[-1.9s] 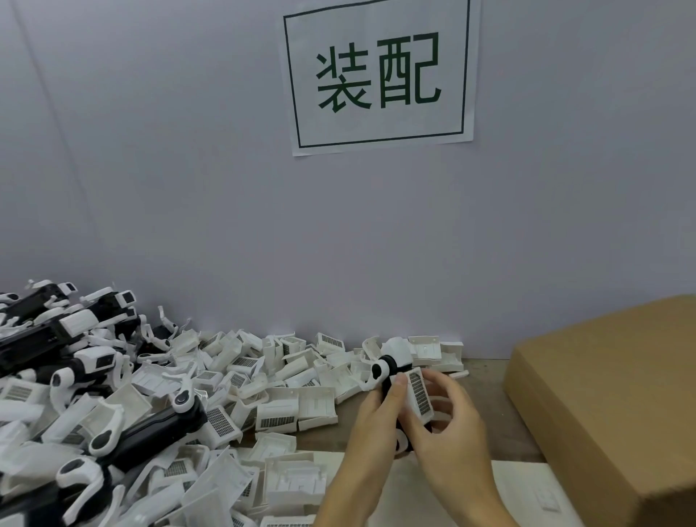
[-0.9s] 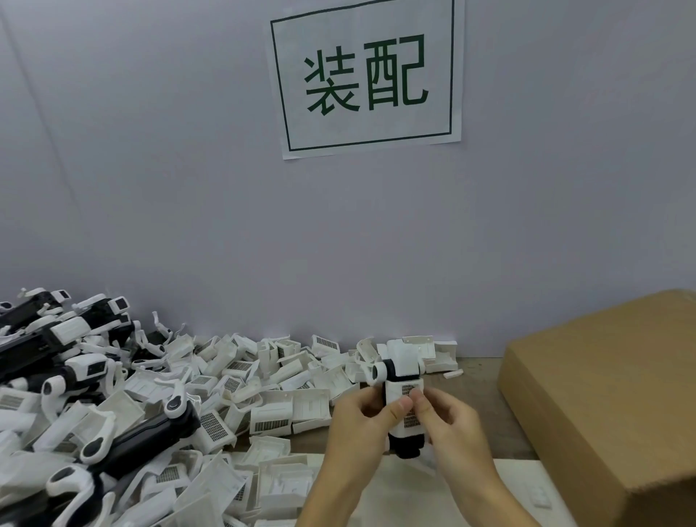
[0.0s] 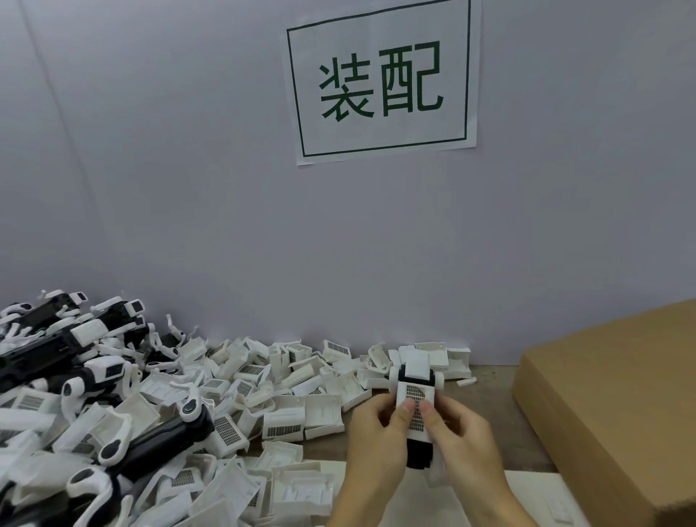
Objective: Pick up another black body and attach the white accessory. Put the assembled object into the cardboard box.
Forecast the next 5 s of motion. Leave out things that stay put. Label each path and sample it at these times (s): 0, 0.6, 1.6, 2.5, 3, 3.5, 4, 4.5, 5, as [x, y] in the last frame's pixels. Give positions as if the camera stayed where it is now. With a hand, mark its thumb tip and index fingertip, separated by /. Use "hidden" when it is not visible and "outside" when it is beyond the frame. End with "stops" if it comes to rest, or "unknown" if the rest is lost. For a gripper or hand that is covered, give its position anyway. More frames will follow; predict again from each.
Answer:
black robot dog body with white legs: [416, 411] [412, 406] [410, 410] [433, 399] hidden hidden hidden hidden hidden
white cover with grid pattern: [415, 411] [412, 403] [411, 409] [443, 384] hidden hidden hidden hidden hidden
black robot dog body with white legs: [160, 446] [160, 446] [160, 446] [160, 446] [160, 446] [161, 446] [162, 445] [269, 341] [432, 449]
left hand: [407, 400]/[420, 398] [408, 408]/[411, 392] [396, 395]/[382, 364] [325, 388]/[338, 380] [375, 409]/[389, 403] [259, 373]/[264, 371] [198, 448]/[187, 396] [274, 309]/[265, 315] [427, 407]/[452, 433]
right hand: [418, 401]/[408, 391] [414, 410]/[409, 390] [407, 433]/[407, 389] [442, 392]/[453, 427] [532, 340]/[508, 339] [443, 453]/[431, 456] [435, 450]/[422, 452] [431, 443]/[418, 445] [450, 402]/[417, 416]

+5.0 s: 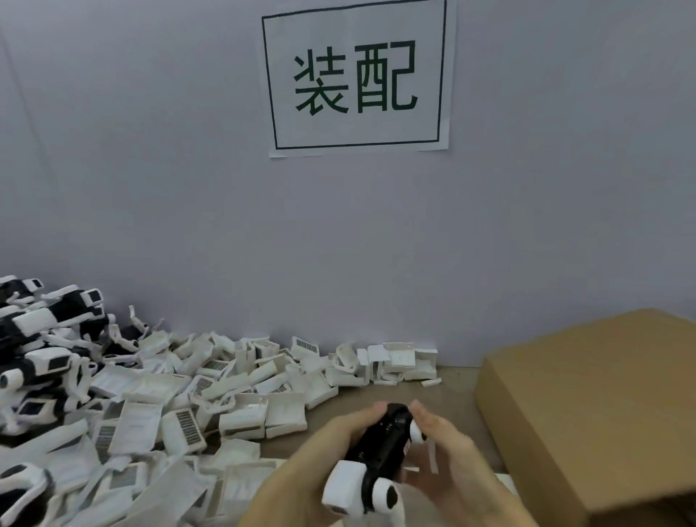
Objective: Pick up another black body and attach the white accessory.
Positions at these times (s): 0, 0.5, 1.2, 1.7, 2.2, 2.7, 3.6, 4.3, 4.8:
black robot dog body with white legs: [381, 451] [360, 436] [365, 408] [357, 408] [398, 425] [301, 408] [345, 412] [348, 414] [352, 412]
left hand: [382, 408]/[405, 434] [324, 391]/[350, 420] [363, 390]/[376, 400] [369, 413]/[369, 394] [395, 440]/[405, 403] [303, 373]/[328, 384] [347, 398]/[348, 391] [349, 403]/[352, 392] [357, 402]/[358, 390]
right hand: [401, 404]/[372, 417] [388, 440]/[364, 430] [341, 445]/[360, 410] [353, 441]/[353, 392] [385, 402]/[403, 404] [389, 410]/[379, 396] [366, 446]/[350, 422] [366, 444]/[354, 420] [362, 432]/[356, 415]

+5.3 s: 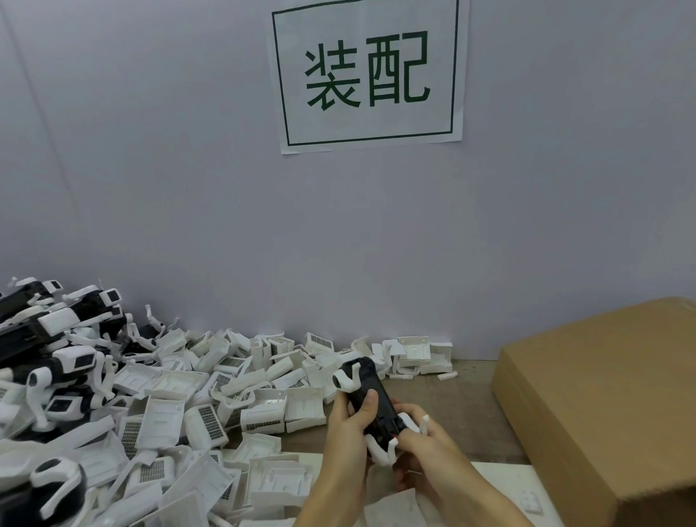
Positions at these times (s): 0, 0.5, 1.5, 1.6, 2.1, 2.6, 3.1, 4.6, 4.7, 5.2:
black robot dog body with white legs: [372, 405] [308, 405] [392, 429] [400, 427] [394, 420] [396, 416] [397, 414] [403, 410] [405, 405] [410, 408]
white cover with grid pattern: [394, 511] [416, 466] [454, 387] [439, 387] [395, 403] [399, 405] [398, 407] [402, 411] [405, 407] [414, 409]
left hand: [373, 394]/[374, 387] [292, 387]/[305, 387] [407, 406]/[393, 404] [403, 398]/[399, 388] [393, 383]/[377, 370] [389, 382]/[380, 363] [394, 385]/[382, 357] [388, 384]/[401, 367] [392, 384]/[393, 371] [405, 393]/[414, 387]
right hand: [389, 435]/[376, 410] [369, 496]/[364, 491] [442, 386]/[444, 374] [431, 396]/[426, 376] [403, 387]/[390, 377] [401, 393]/[407, 381] [405, 395]/[397, 397] [401, 394]/[400, 380] [407, 393]/[404, 377] [422, 386]/[411, 383]

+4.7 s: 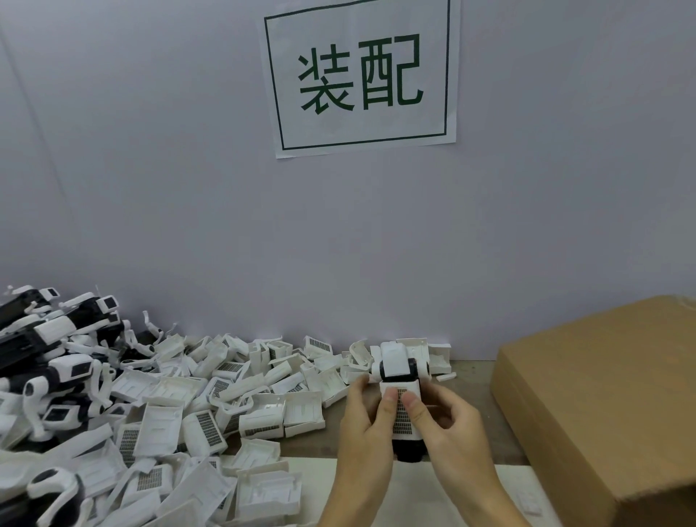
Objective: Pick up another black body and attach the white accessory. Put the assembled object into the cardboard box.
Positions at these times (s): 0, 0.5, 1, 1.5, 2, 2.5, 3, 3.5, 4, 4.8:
black robot dog body with white legs: [402, 409] [408, 411] [397, 408] [405, 414] [400, 411] [402, 402] [399, 405] [419, 420] hidden hidden
white cover with grid pattern: [402, 411] [412, 412] [400, 405] [405, 411] [399, 405] [402, 396] [399, 398] [419, 402] hidden hidden
left hand: [390, 387]/[391, 374] [402, 396]/[411, 390] [400, 391]/[412, 390] [400, 391]/[414, 392] [397, 400]/[409, 392] [413, 408]/[413, 390] [387, 393]/[400, 396] [347, 388]/[370, 387] [355, 411]/[375, 412] [150, 346]/[146, 337]
right hand: [404, 397]/[402, 380] [420, 388]/[409, 386] [395, 398]/[393, 419] [406, 389]/[384, 400] [404, 402]/[387, 398] [410, 392]/[395, 387] [407, 390]/[390, 390] [415, 406]/[422, 442] [611, 307]/[582, 301] [414, 448]/[398, 449]

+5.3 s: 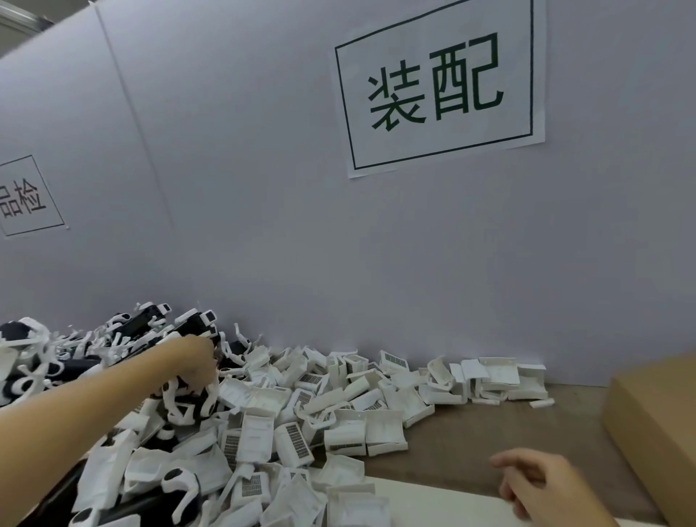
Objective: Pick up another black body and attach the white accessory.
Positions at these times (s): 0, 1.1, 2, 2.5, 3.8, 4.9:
black robot dog body with white legs: [174, 377] [515, 446] [470, 439] [483, 444] [443, 440] [451, 435]
left hand: [195, 378]/[188, 374] [469, 430]/[443, 415] [477, 409]/[479, 407] [498, 431]/[495, 419] [455, 397]/[468, 414] [428, 405]/[470, 421]
right hand: [508, 478]/[490, 479] [537, 453]/[502, 463] [448, 481]/[464, 405] [459, 486]/[460, 452] [528, 426]/[513, 409] [454, 468]/[443, 452]

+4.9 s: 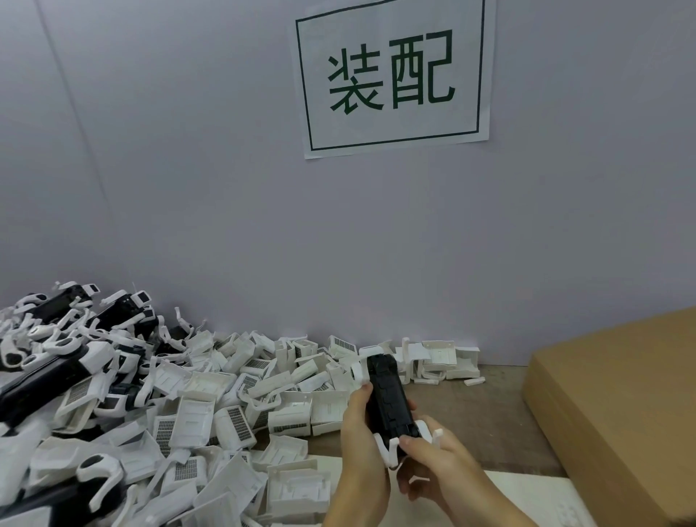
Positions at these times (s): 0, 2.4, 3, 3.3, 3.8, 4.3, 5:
black robot dog body with white legs: [389, 405] [379, 417] [366, 422] [367, 432] [439, 429] [442, 443] [447, 444]
left hand: [371, 382]/[409, 396] [358, 376]/[395, 384] [343, 368]/[382, 394] [364, 370]/[372, 397] [403, 394]/[419, 390] [412, 398]/[420, 396] [414, 400]/[422, 395]
right hand: [392, 440]/[383, 427] [384, 477]/[370, 462] [395, 440]/[386, 430] [428, 415]/[421, 396] [447, 394]/[445, 376] [462, 398]/[446, 392] [461, 399]/[447, 390]

